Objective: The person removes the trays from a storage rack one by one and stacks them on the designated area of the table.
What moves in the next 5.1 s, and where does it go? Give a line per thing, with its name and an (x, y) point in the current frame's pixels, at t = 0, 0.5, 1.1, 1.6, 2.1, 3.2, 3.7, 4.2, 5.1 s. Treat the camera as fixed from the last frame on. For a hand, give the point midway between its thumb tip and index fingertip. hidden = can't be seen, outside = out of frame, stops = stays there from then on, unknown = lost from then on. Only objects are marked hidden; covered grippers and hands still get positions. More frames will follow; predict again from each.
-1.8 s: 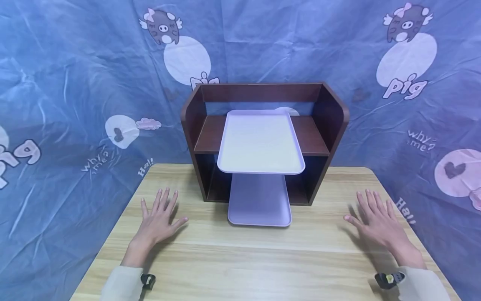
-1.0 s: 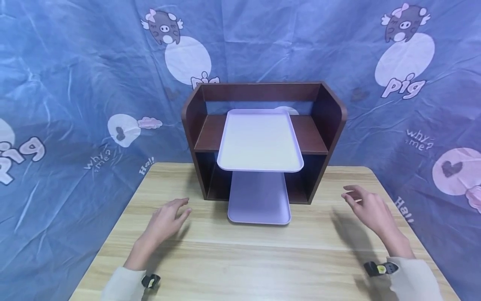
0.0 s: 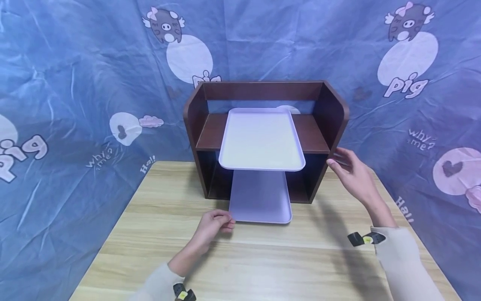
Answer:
left hand: (235, 219) (246, 223) (253, 226) (253, 223) (249, 214) (246, 211) (240, 209) (236, 206) (231, 204)
right hand: (339, 155) (332, 147) stops

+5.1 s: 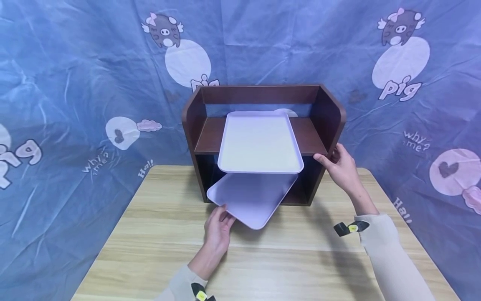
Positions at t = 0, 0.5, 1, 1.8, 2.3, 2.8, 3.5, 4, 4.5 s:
lavender plastic tray: (253, 191) (254, 194) (254, 196) (254, 200) (255, 203) (256, 210) (256, 222) (257, 230) (259, 238)
left hand: (229, 207) (225, 207) (220, 205) (213, 205) (210, 205) (208, 207) (208, 215) (211, 220) (215, 225)

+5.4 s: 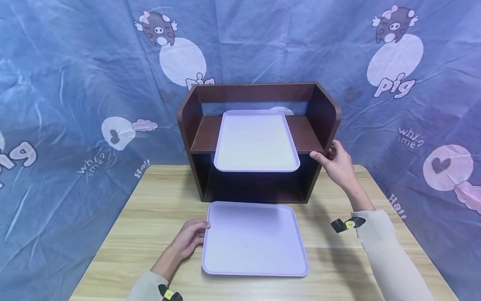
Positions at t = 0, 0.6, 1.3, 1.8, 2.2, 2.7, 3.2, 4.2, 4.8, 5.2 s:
left hand: (215, 227) (213, 225) (212, 229) (211, 230) (211, 229) (206, 222) (207, 210) (230, 183) (246, 173) (249, 169)

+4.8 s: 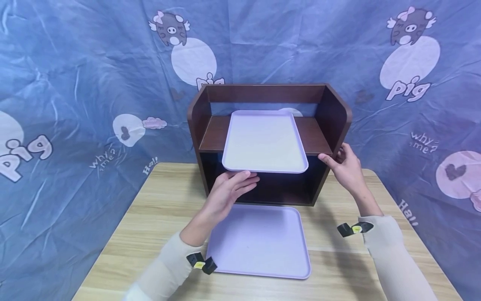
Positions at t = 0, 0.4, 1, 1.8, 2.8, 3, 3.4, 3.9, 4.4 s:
pale lavender plastic tray: (265, 140) (265, 140) (264, 140) (262, 140) (260, 140) (260, 140) (257, 142) (254, 143) (260, 141)
left hand: (254, 173) (258, 169) (261, 164) (260, 164) (260, 165) (259, 165) (255, 164) (244, 164) (239, 163)

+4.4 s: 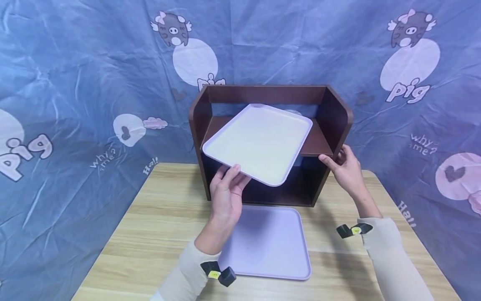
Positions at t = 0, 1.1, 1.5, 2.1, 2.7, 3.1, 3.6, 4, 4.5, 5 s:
pale lavender plastic tray: (261, 142) (268, 146) (269, 146) (268, 150) (270, 156) (273, 164) (268, 174) (265, 182) (264, 195) (264, 202)
left hand: (240, 164) (230, 163) (223, 163) (213, 161) (211, 160) (209, 164) (207, 169) (204, 176) (205, 187) (207, 195)

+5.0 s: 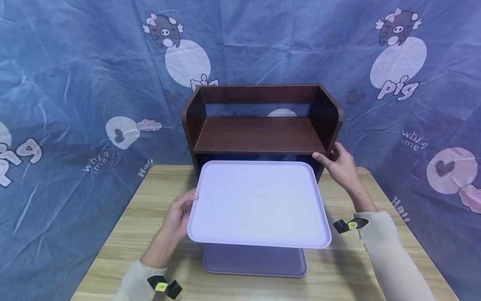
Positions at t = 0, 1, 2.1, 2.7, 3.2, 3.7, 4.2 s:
pale lavender plastic tray: (259, 201) (255, 213) (255, 226) (253, 230) (253, 234) (253, 238) (253, 238)
left hand: (202, 196) (203, 209) (208, 222) (211, 224) (212, 229) (213, 231) (212, 233)

